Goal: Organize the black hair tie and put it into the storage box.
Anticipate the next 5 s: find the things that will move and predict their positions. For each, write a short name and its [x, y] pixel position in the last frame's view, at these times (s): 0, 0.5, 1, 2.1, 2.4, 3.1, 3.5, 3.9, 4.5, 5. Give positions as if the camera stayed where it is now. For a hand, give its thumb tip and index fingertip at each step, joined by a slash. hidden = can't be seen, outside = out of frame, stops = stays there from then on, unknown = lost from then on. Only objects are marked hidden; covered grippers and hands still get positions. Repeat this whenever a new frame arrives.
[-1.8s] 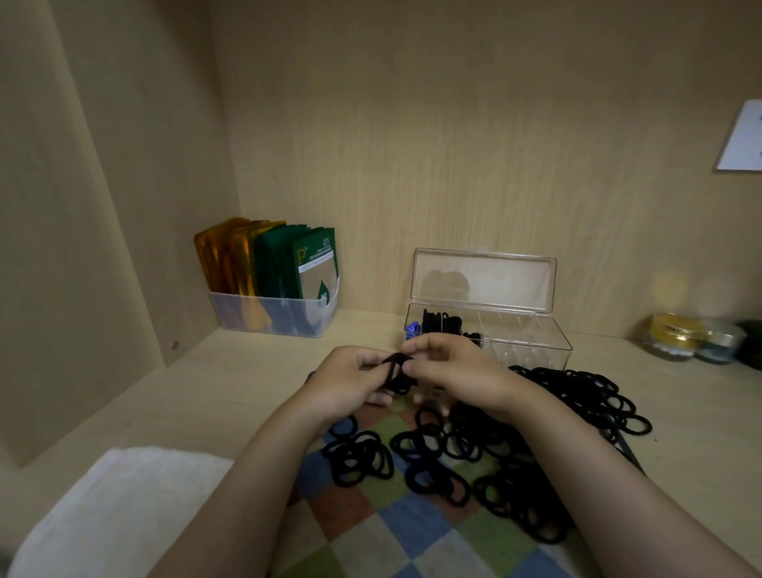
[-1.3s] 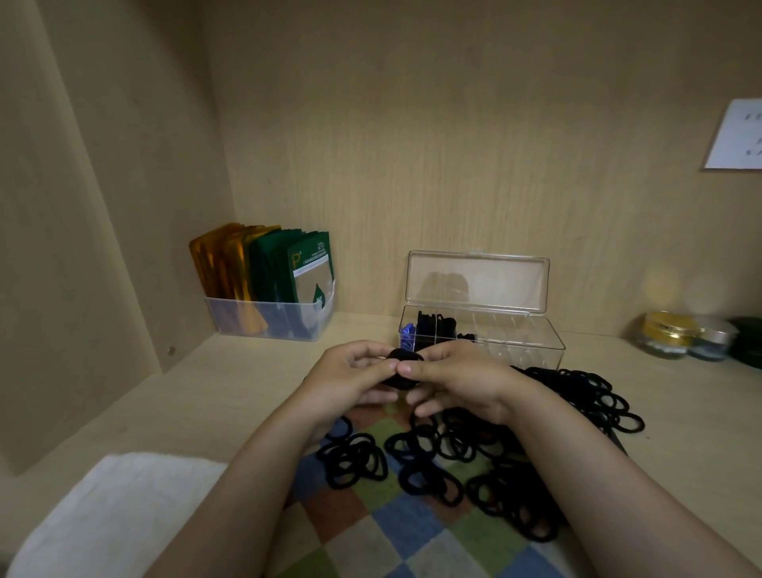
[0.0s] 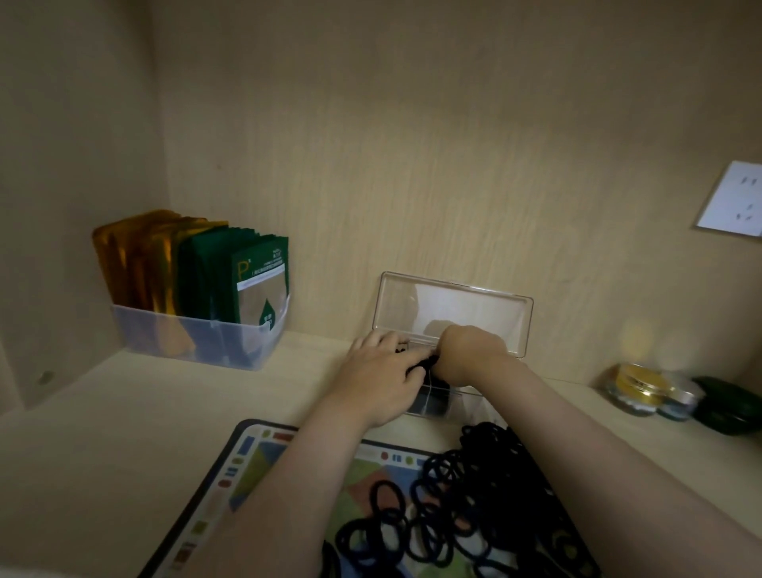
bunch of black hair ties: hidden hidden hidden [376, 500] [316, 481] [260, 496] [274, 546] [285, 517] [301, 542] [287, 492]
left hand: [421, 359]/[434, 339] [422, 361]/[428, 331] [419, 355]/[421, 354] [366, 499]/[365, 496] [320, 470]/[344, 480] [262, 484]/[272, 487] [245, 524]/[282, 510] [251, 499]/[263, 504] [269, 552]/[283, 554] [245, 482]/[267, 489]
right hand: [436, 363]/[443, 359] [443, 370]/[434, 377] [442, 373]/[424, 376] [387, 472]/[373, 470] [367, 513]/[352, 500] [310, 528]/[286, 501] [323, 533]/[308, 530] [330, 499]/[284, 500] [348, 496]/[327, 502] [341, 469]/[299, 471]

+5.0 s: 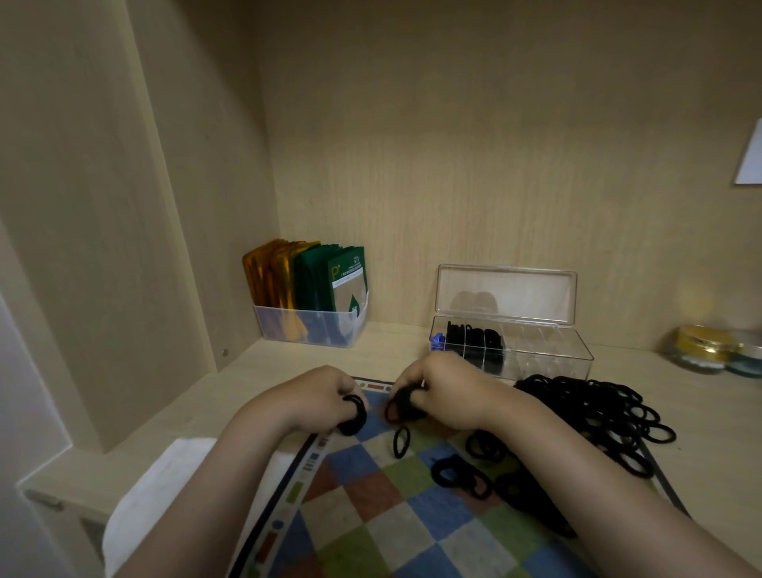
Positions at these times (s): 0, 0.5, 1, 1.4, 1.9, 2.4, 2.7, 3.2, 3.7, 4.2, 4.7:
bunch of black hair ties: [381, 410] [385, 407] [418, 372] [458, 367] [456, 379] [454, 364] [466, 362] [517, 316] [512, 343] [514, 355] [518, 358]
left hand: [353, 403]/[368, 410] [359, 389]/[369, 383] [396, 360]/[410, 355] [458, 351]/[472, 358] [456, 374]/[470, 357] [448, 358]/[455, 346] [462, 346]/[471, 341] [479, 306]/[489, 301] [496, 335]/[503, 317] [503, 345]/[510, 325] [505, 340]/[513, 336]
right hand: [416, 394]/[388, 396] [416, 397]/[390, 387] [437, 369]/[430, 380] [466, 365]/[463, 366] [456, 379]/[460, 374] [452, 359]/[457, 348] [464, 360]/[463, 358] [514, 312]/[524, 318] [511, 342]/[526, 338] [522, 337]/[505, 340] [548, 336]/[525, 335]

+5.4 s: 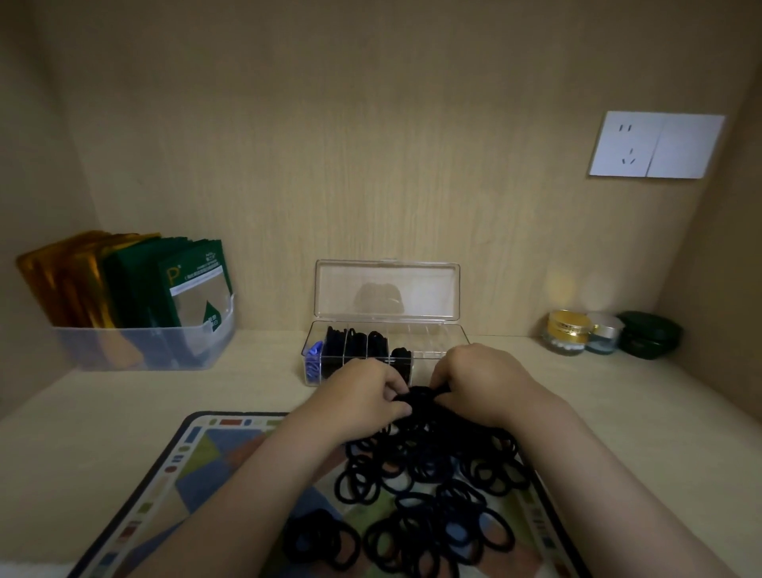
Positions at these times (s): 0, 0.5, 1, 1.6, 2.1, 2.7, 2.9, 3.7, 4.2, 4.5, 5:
bunch of black hair ties: [419, 399] [390, 381] [401, 375] [396, 367] [393, 364] [364, 354] [366, 356] [403, 361] [397, 360] [405, 356] [406, 351]
left hand: [414, 406]/[411, 394] [374, 368]/[390, 364] [400, 370]/[409, 363] [385, 364]/[401, 350] [386, 338]/[407, 348] [356, 353]/[368, 338] [362, 352]/[374, 334] [397, 355]/[401, 342] [393, 347]/[405, 342] [395, 339]/[416, 346] [396, 346]/[404, 336]
right hand: [430, 394]/[428, 388] [409, 390]/[402, 382] [397, 372]/[392, 366] [403, 360]/[401, 358] [395, 352]/[394, 356] [381, 410]/[392, 406] [381, 412]/[390, 408] [400, 349]/[407, 365] [399, 343]/[386, 333] [398, 340]/[404, 316] [394, 343]/[392, 354]

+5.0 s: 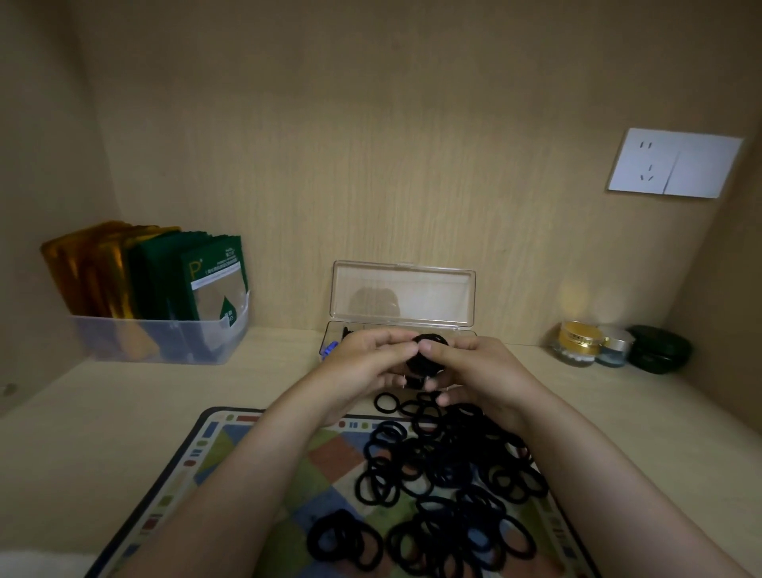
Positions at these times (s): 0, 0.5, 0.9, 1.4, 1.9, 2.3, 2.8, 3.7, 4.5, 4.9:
bunch of black hair ties: [427, 355] [407, 321] [418, 333] [410, 336] [414, 351] [412, 350] hidden hidden hidden hidden
bunch of black hair ties: hidden hidden hidden hidden hidden hidden hidden [428, 402] [421, 376] [385, 373]
left hand: [418, 350]/[425, 340] [384, 311]/[391, 302] [385, 341]/[392, 316] [386, 343]/[391, 324] [385, 344]/[391, 326] [387, 343]/[391, 324] [395, 355]/[402, 356] [417, 426]/[412, 420] [433, 378]/[426, 381] [388, 362]/[393, 375]
right hand: [416, 346]/[413, 357] [400, 313]/[396, 322] [407, 325]/[418, 334] [404, 336]/[423, 342] [412, 337]/[412, 341] [419, 336]/[405, 342] [427, 360]/[414, 362] [433, 393]/[420, 392] [417, 373]/[417, 362] [426, 370]/[417, 371]

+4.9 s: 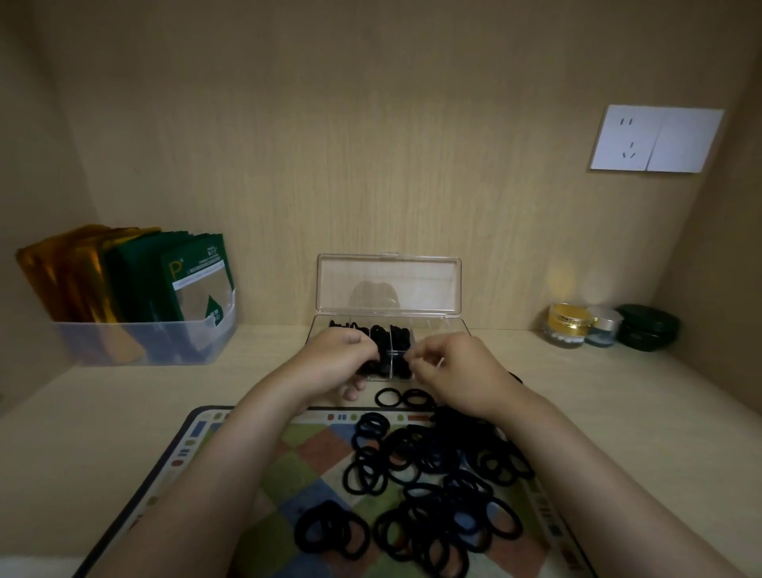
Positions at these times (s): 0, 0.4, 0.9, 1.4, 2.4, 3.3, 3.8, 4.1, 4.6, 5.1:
bunch of black hair ties: [370, 364] [355, 366] [347, 387] [360, 378] [374, 377] [342, 381] [367, 380] [352, 382] [344, 382] [364, 381]
left hand: [373, 353]/[379, 365] [361, 359]/[360, 375] [351, 374]/[361, 376] [359, 377]/[357, 366] [367, 368]/[380, 360] [343, 370]/[350, 352] [366, 361]/[379, 356] [355, 376]/[364, 357] [345, 373]/[352, 353] [370, 377]/[375, 359]
right hand: [412, 359]/[403, 360] [419, 383]/[419, 386] [394, 387]/[390, 390] [377, 359]/[369, 366] [374, 361]/[365, 349] [365, 429]/[352, 423] [374, 364]/[366, 358] [365, 372]/[357, 361] [354, 476]/[344, 454] [373, 366]/[371, 378]

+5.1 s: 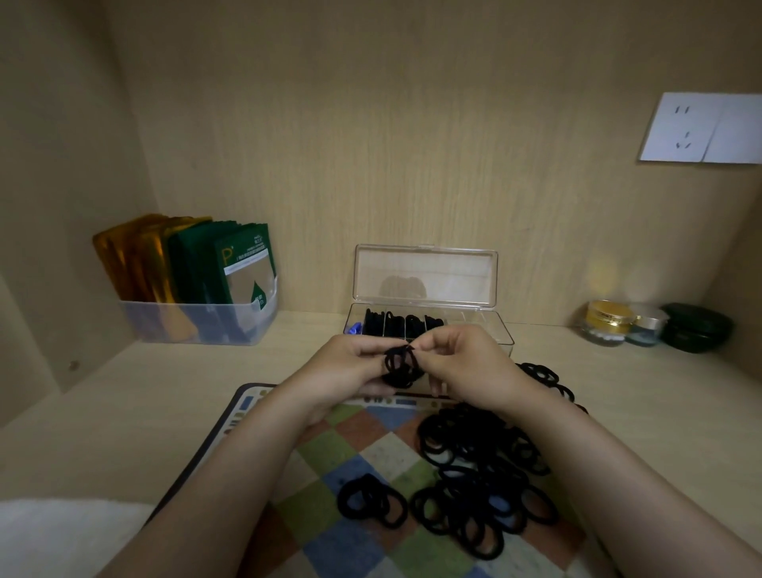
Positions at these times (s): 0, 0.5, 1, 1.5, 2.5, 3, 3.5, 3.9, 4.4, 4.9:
bunch of black hair ties: [401, 366] [400, 366] [380, 372] [380, 370] [403, 373] [379, 365] [389, 372] [407, 365] [432, 323] [456, 286]
left hand: [408, 362]/[412, 346] [404, 361]/[410, 347] [380, 366]/[389, 350] [380, 366]/[389, 349] [402, 367]/[412, 352] [376, 358]/[385, 345] [391, 365]/[395, 350] [407, 350]/[417, 351] [426, 317]/[428, 306] [451, 280]/[451, 268]
right hand: [411, 352]/[408, 363] [405, 357]/[409, 360] [384, 453]/[336, 458] [371, 472]/[361, 464] [406, 366]/[411, 357] [375, 489]/[353, 466] [393, 369]/[396, 372] [414, 351]/[420, 355] [434, 320]/[427, 328] [454, 285]/[449, 293]

